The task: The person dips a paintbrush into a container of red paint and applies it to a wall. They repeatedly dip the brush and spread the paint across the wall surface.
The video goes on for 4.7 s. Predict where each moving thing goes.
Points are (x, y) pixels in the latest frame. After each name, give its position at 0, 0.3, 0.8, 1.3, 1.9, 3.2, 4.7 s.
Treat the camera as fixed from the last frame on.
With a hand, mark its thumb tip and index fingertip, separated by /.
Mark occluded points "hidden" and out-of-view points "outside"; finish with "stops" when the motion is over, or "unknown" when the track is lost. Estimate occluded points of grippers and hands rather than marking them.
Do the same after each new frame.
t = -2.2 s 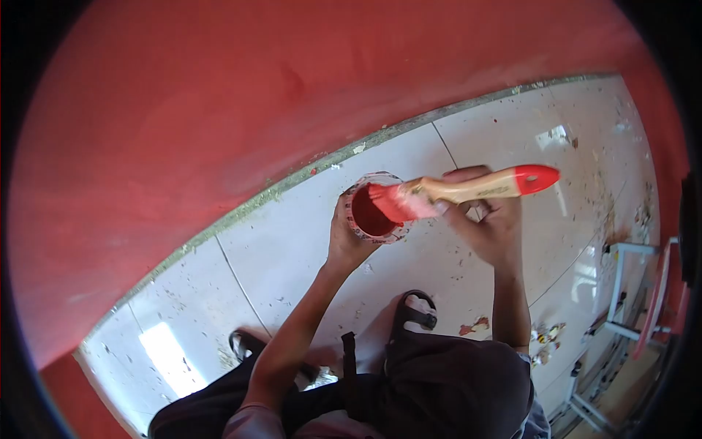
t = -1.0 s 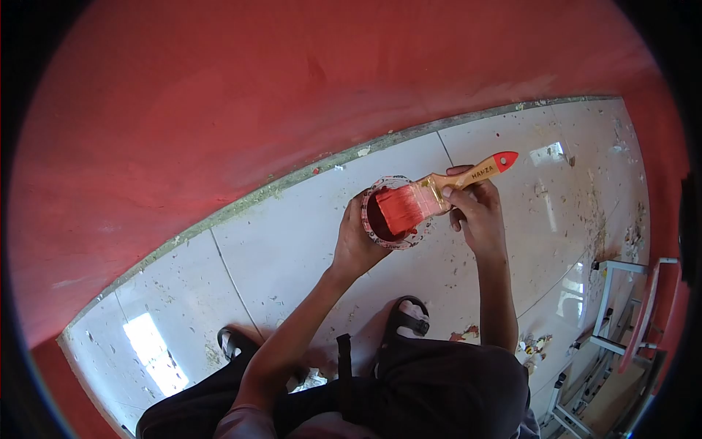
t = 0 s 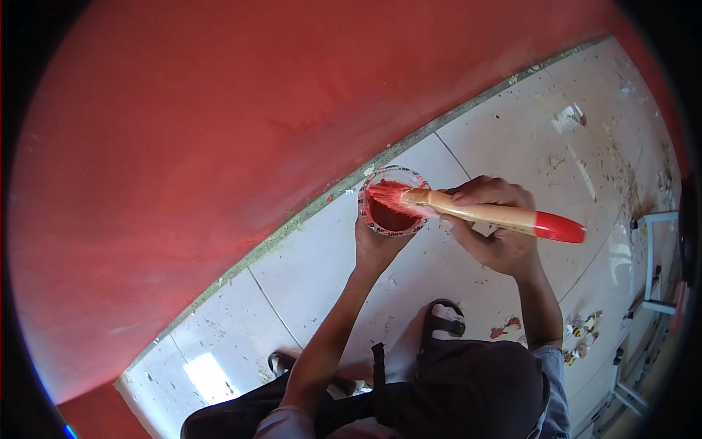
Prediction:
wooden paintbrush with red tip: (455, 205) (473, 204) (536, 197) (429, 225) (472, 221) (465, 202) (446, 141)
plastic cup of red paint: (394, 202) (391, 206) (387, 205) (389, 205) (389, 211) (389, 211) (347, 214)
left hand: (422, 224)/(395, 191) (421, 226)/(385, 188) (415, 226)/(376, 191) (414, 229)/(376, 191) (418, 232)/(378, 191) (419, 231)/(379, 192) (383, 222)/(349, 196)
right hand: (447, 216)/(455, 199) (469, 222)/(497, 199) (530, 257)/(621, 212) (431, 238)/(447, 224) (469, 240)/(507, 226) (463, 212)/(490, 190) (439, 129)/(440, 126)

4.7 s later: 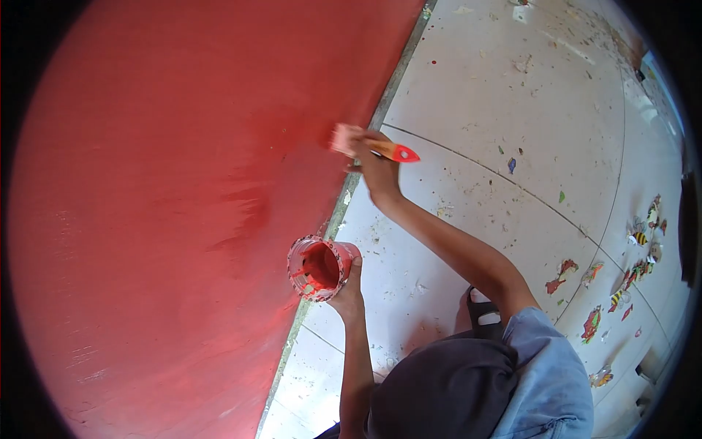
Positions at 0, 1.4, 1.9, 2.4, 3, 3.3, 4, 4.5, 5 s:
wooden paintbrush with red tip: (371, 145) (335, 163) (362, 160) (326, 178) (326, 171) (328, 174) (329, 152) (389, 173) (366, 171)
plastic cup of red paint: (322, 268) (273, 304) (297, 295) (289, 336) (281, 414) (290, 401) (306, 399) stops
left hand: (358, 257)/(318, 251) (302, 282)/(262, 283) (309, 319)/(301, 273) (311, 364)/(303, 318) (319, 418)/(286, 393) (321, 406)/(287, 381) (340, 408)/(308, 382) (335, 405)/(305, 378) (330, 404)/(303, 379)
right hand: (355, 140)/(357, 134) (327, 165)/(332, 153) (347, 168)/(362, 153) (305, 174)/(326, 163) (320, 167)/(333, 155) (320, 177)/(334, 162) (307, 151)/(314, 142) (380, 169)/(390, 162) (356, 169)/(362, 161)

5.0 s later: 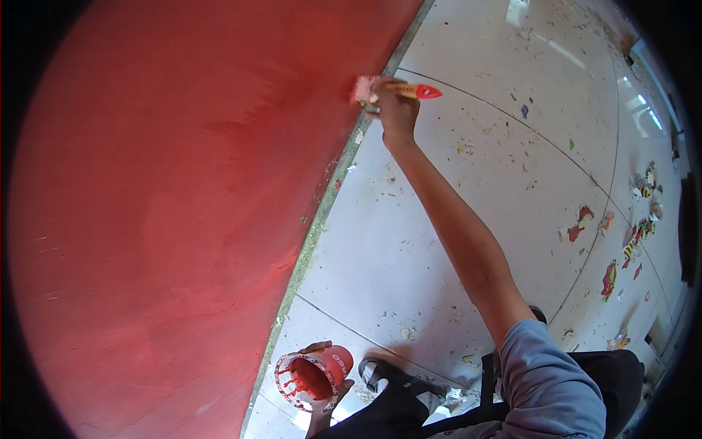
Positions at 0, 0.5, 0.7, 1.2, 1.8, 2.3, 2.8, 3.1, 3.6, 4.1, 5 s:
wooden paintbrush with red tip: (392, 90) (416, 78) (393, 115) (404, 116) (403, 113) (404, 92) (414, 86) (408, 105) (394, 124) (383, 126) (393, 132)
plastic cup of red paint: (313, 376) (313, 376) (315, 372) (316, 370) (318, 368) (319, 365) (321, 364) (321, 365) (321, 367) (322, 372) (323, 375)
left hand: (348, 380)/(308, 348) (345, 375)/(307, 343) (346, 370)/(308, 338) (349, 364)/(312, 333) (351, 363)/(315, 331) (351, 357)/(317, 326) (350, 356)/(317, 326) (350, 358)/(317, 328) (348, 361)/(316, 331) (349, 367)/(316, 337) (350, 369)/(320, 340)
right hand: (382, 85)/(387, 81) (404, 73)/(409, 70) (385, 109)/(388, 106) (396, 117)/(400, 111) (395, 107)/(399, 105) (392, 89)/(394, 84) (409, 83)/(410, 79) (401, 102)/(405, 98) (384, 117)/(387, 115) (375, 114)/(381, 112) (384, 122)/(389, 117)

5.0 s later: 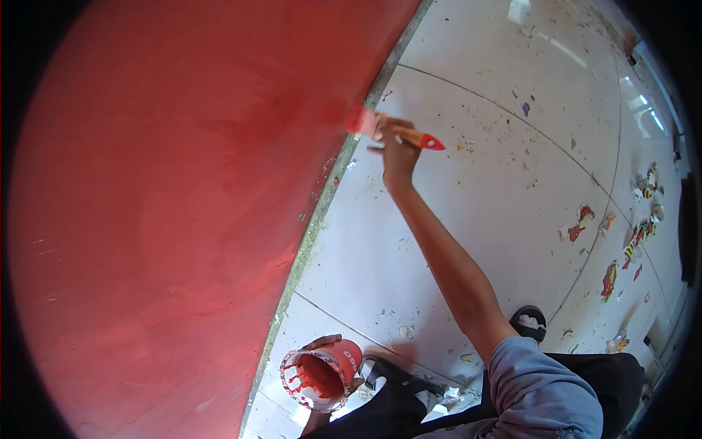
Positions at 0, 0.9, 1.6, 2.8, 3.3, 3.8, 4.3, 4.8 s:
wooden paintbrush with red tip: (392, 130) (379, 74) (389, 95) (355, 104) (307, 91) (257, 112) (317, 100) (373, 107)
plastic cup of red paint: (320, 374) (322, 373) (319, 383) (317, 398) (318, 393) stops
left hand: (347, 369)/(318, 339) (347, 366)/(319, 337) (349, 378)/(323, 348) (352, 397)/(324, 366) (353, 399)/(325, 362) (350, 395)/(324, 362) (348, 393)/(329, 360) (353, 402)/(332, 355)
right hand: (383, 119)/(388, 114) (367, 68)/(375, 61) (376, 88)/(383, 87) (339, 96)/(351, 92) (301, 92)/(317, 77) (250, 116)/(265, 95) (292, 97)/(304, 87) (352, 98)/(362, 94)

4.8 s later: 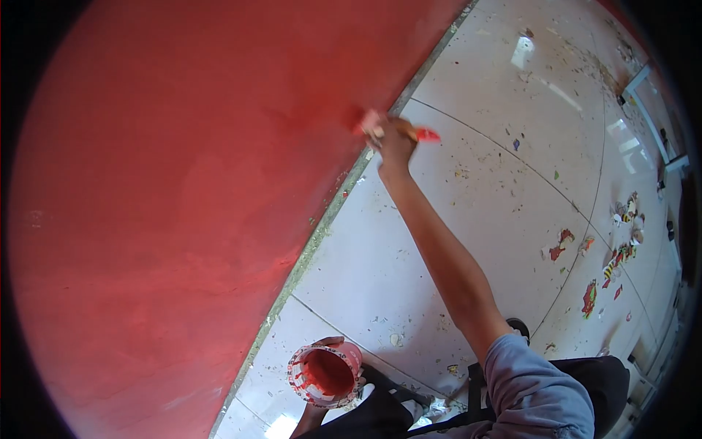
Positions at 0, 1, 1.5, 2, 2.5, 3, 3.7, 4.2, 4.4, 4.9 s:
wooden paintbrush with red tip: (393, 128) (393, 148) (383, 164) (381, 158) (353, 226) (313, 370) (314, 367) (310, 372) (316, 360) (302, 425)
plastic cup of red paint: (325, 373) (330, 366) (321, 375) (322, 374) (332, 340) (345, 341) (348, 346) (346, 350) (352, 339) (345, 322)
left hand: (360, 382)/(337, 341) (366, 372)/(340, 332) (365, 381)/(332, 341) (362, 382)/(329, 343) (359, 362)/(317, 321) (378, 363)/(322, 322) (374, 365)/(324, 324) (377, 372)/(322, 329) (382, 364)/(327, 322) (377, 346)/(322, 306)
right hand: (378, 118)/(385, 117) (389, 141)/(393, 141) (372, 155)/(376, 152) (376, 155)/(380, 150) (357, 232)/(367, 199) (319, 377)/(304, 371) (318, 377)/(310, 361) (315, 383)/(301, 369) (324, 367)/(304, 355) (315, 427)/outside

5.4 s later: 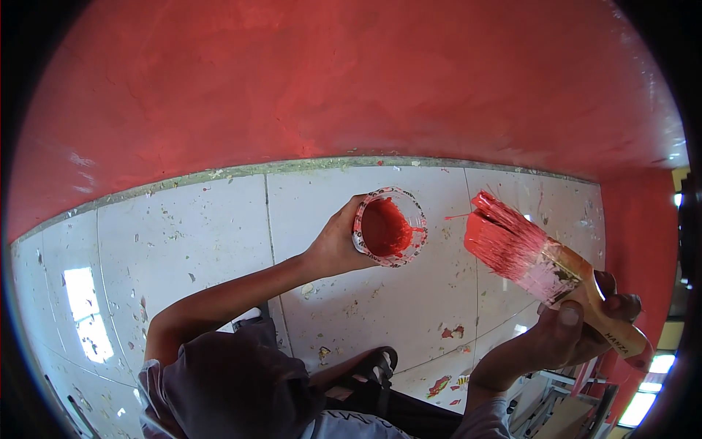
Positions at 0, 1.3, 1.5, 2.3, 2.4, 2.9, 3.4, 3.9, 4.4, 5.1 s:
wooden paintbrush with red tip: (562, 279) (474, 249) (544, 245) (555, 252) (466, 242) (436, 237) (388, 199) (412, 195) (417, 187) (423, 184)
plastic cup of red paint: (389, 226) (381, 219) (385, 214) (375, 204) (373, 204) (372, 205) (312, 199) (261, 242) (278, 242) (279, 244)
left hand: (391, 263)/(382, 202) (386, 257)/(373, 192) (390, 252)/(379, 185) (381, 244)/(366, 178) (381, 242)/(366, 177) (383, 245)/(364, 178) (333, 231)/(318, 194) (286, 269)/(261, 227) (303, 273)/(278, 221) (303, 275)/(279, 222)
right hand: (569, 297)/(613, 305) (460, 263)/(500, 258) (555, 273)/(601, 268) (580, 279)/(601, 281) (462, 257)/(490, 254) (427, 251)/(454, 241) (403, 199)/(401, 199) (414, 192)/(417, 192) (419, 182)/(421, 182) (424, 177)/(426, 177)

